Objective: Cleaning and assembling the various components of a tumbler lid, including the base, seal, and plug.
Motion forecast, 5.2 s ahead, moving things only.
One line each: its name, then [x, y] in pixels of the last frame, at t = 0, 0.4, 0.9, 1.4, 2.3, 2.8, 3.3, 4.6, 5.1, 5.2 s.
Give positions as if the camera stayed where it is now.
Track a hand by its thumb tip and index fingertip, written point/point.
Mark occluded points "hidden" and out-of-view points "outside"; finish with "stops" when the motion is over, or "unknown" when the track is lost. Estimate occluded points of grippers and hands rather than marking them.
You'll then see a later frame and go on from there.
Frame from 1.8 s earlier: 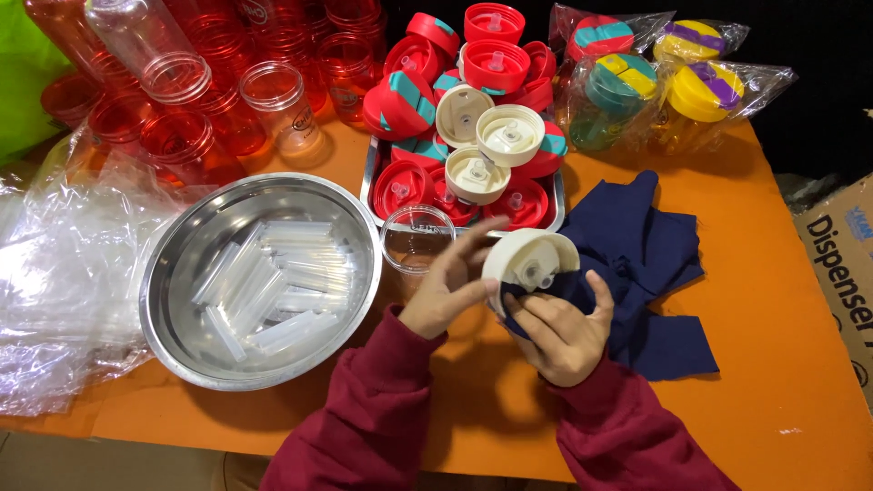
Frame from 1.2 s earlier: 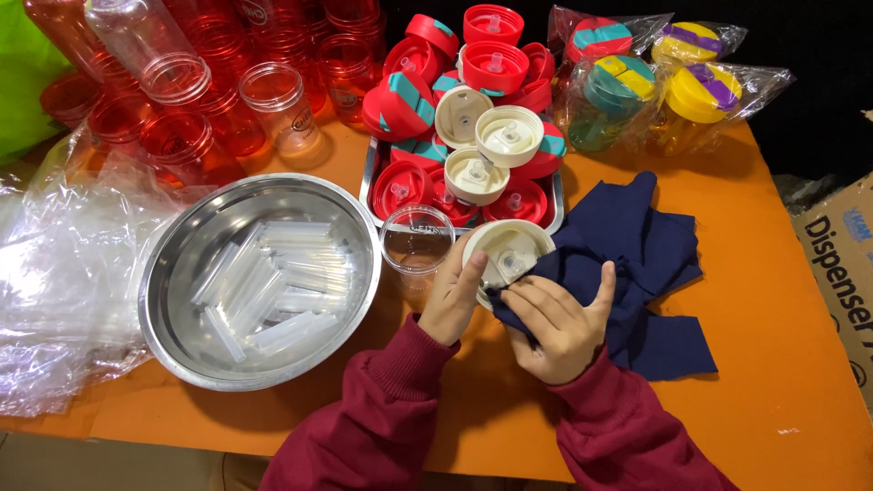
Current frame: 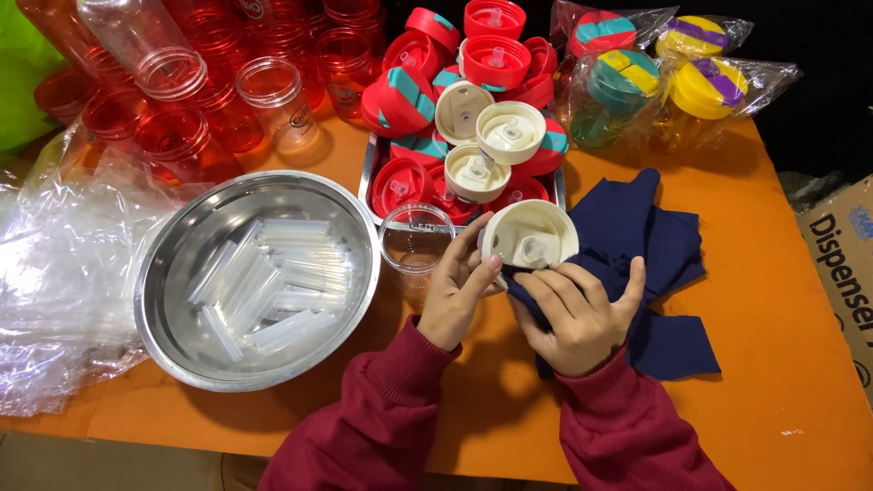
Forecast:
cream tumbler lid with grey flap: [529, 241] [545, 249] [522, 242] [523, 247] [514, 251] [537, 251] [520, 255] [514, 248] [515, 253] [508, 255]
left hand: [495, 257]/[488, 213] [516, 275]/[523, 237] [479, 252]/[493, 219] [477, 250]/[490, 220] [469, 241]/[484, 217] [518, 279]/[517, 234] [487, 254]/[495, 233] [468, 241]/[486, 228] [470, 243]/[492, 231] [465, 239]/[484, 229]
right hand: [510, 290]/[521, 275] [519, 290]/[521, 289] [504, 326]/[511, 274] [516, 313]/[530, 263] [494, 316]/[494, 287] [539, 306]/[513, 296] [513, 303]/[502, 296] [475, 328]/[501, 282] [500, 319]/[503, 293] [517, 315]/[510, 289]

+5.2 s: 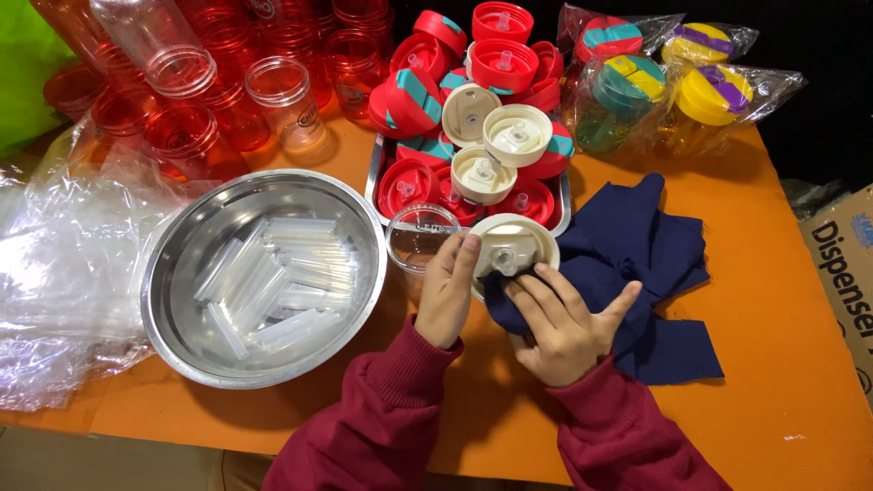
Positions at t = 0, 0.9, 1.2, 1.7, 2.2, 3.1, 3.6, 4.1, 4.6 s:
left hand: [470, 236]/[489, 227] [489, 255]/[490, 220] [478, 243]/[491, 216] [483, 246]/[491, 218] [473, 238]/[487, 220] [499, 246]/[505, 237] [483, 239]/[501, 238] [499, 265]/[490, 222] [487, 251]/[489, 219]
right hand: [520, 313]/[513, 287] [521, 314]/[531, 268] [504, 327]/[501, 285] [486, 329]/[495, 282] [525, 307]/[520, 291] [497, 321]/[502, 296] [493, 322]/[499, 301] [492, 313]/[500, 298] [509, 313]/[522, 264]

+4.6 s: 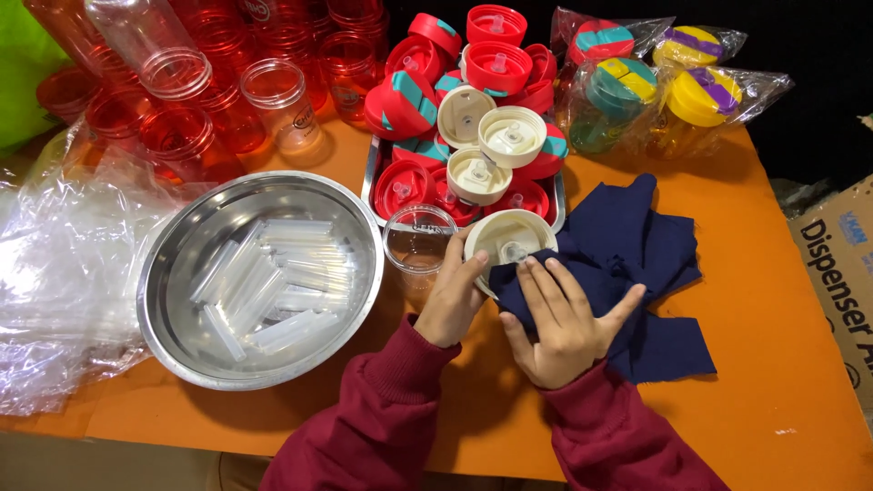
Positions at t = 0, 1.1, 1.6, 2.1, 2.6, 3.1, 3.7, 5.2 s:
cream tumbler lid with grey flap: [509, 248] [508, 273] [517, 290] [495, 263] [489, 256] [514, 258] [518, 285] [486, 271]
navy blue cloth: [622, 273] [627, 274] [628, 276] [612, 269] [617, 277] [616, 278] [641, 268] [637, 273]
left hand: [483, 254]/[485, 222] [477, 241]/[500, 226] [505, 259]/[527, 248] [481, 279]/[466, 228] [465, 278]/[455, 237] [516, 286]/[494, 230] [546, 320]/[495, 243] [333, 278]/[334, 252]
right hand: [505, 315]/[518, 267] [511, 319]/[562, 268] [501, 331]/[542, 269] [624, 281]/[624, 255] [500, 310]/[491, 302] [527, 311]/[525, 326] [743, 255]/[750, 256] [629, 234]/[615, 240]

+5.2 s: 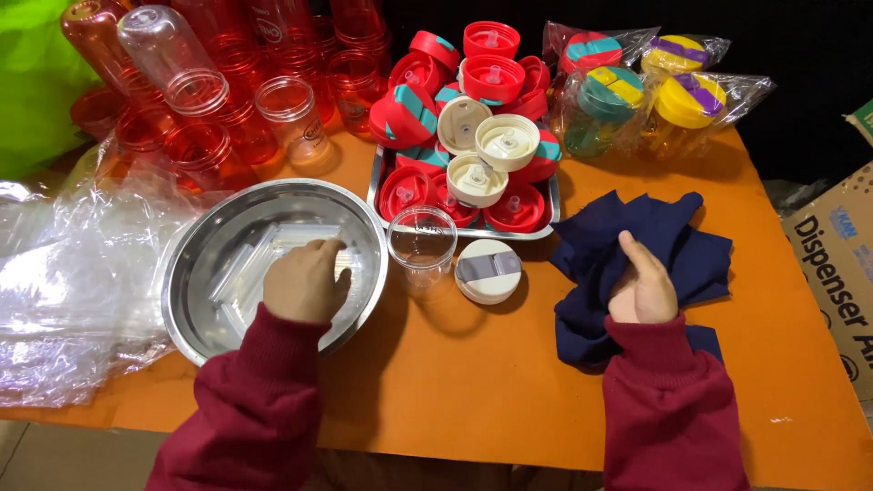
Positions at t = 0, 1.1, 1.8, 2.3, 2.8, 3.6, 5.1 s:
short translucent straw: hidden [533, 269] [564, 290] [539, 276] [548, 271] [538, 276] [523, 279]
left hand: [340, 276]/[341, 251] [531, 283]/[512, 279] [550, 308]/[540, 298] [536, 300]/[523, 290] [534, 299]/[516, 294] [528, 291]/[537, 283] [523, 277]/[535, 266]
right hand: [622, 228]/[608, 235] [610, 263]/[603, 303] [605, 249]/[600, 241] [549, 272]/[538, 275] [539, 274]/[533, 270] [541, 272]/[530, 304] [529, 280]/[523, 308]

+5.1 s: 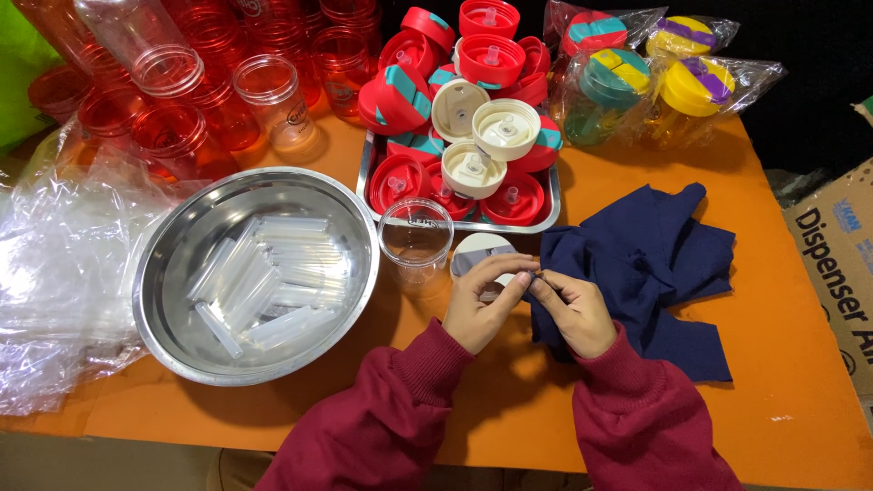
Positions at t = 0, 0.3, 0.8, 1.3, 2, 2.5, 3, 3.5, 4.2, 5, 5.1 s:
short translucent straw: [524, 276] [522, 276] [528, 271] [534, 263] [546, 259] [562, 268] [554, 258] [600, 251] [521, 274] [506, 251] [519, 258]
left hand: [525, 274]/[538, 263] [521, 271]/[537, 262] [510, 263]/[518, 254] [517, 271]/[504, 269] [530, 285]/[518, 283] [542, 297]/[533, 293] [532, 294]/[524, 289] [540, 302]/[544, 292] [531, 282]/[533, 267] [496, 264]/[494, 246] [508, 269]/[507, 251]
right hand: [530, 276]/[523, 304] [531, 276]/[519, 300] [541, 272]/[539, 290] [571, 257]/[584, 244] [551, 276]/[545, 267] [577, 252]/[556, 256] [537, 272]/[532, 275] [595, 255]/[576, 262] [524, 291]/[515, 284] [686, 229]/[751, 204] [670, 228]/[742, 202]

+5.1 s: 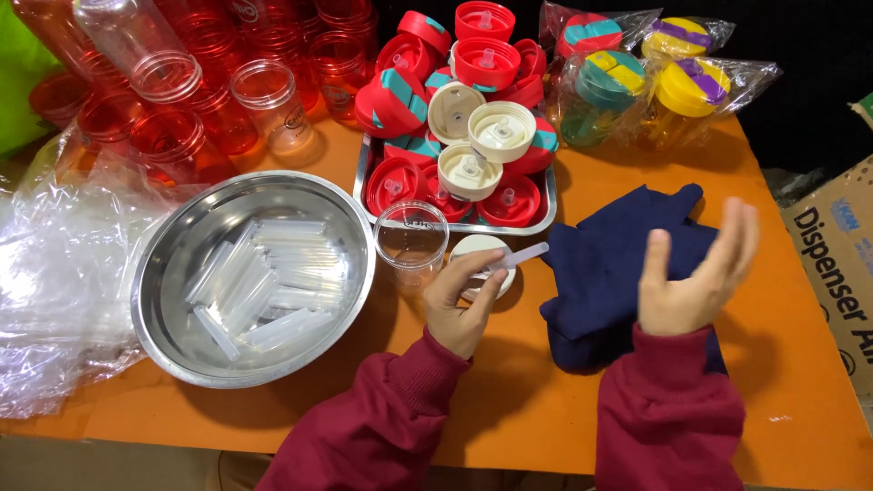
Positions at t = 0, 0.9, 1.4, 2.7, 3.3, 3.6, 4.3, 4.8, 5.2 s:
cream tumbler lid with grey flap: [483, 266] [477, 265] [517, 292] [499, 285] stops
short translucent straw: [513, 259] [607, 230] [602, 231] [534, 288] [557, 257] [581, 248] [554, 264] [519, 277] [519, 278]
left hand: [503, 271]/[502, 253] [494, 300]/[497, 247] [504, 284]/[504, 254] [511, 298]/[506, 268] [497, 281]/[503, 280] [551, 363]/[560, 363] [486, 283]/[490, 251] [502, 299]/[494, 281] [499, 296]/[494, 280]
right hand: [664, 229]/[735, 202] [607, 245]/[615, 223] [598, 247]/[609, 223] [525, 284]/[543, 303] [558, 261]/[551, 247] [585, 251]/[576, 238] [558, 262]/[549, 253] [523, 275]/[517, 266] [521, 279]/[513, 272]

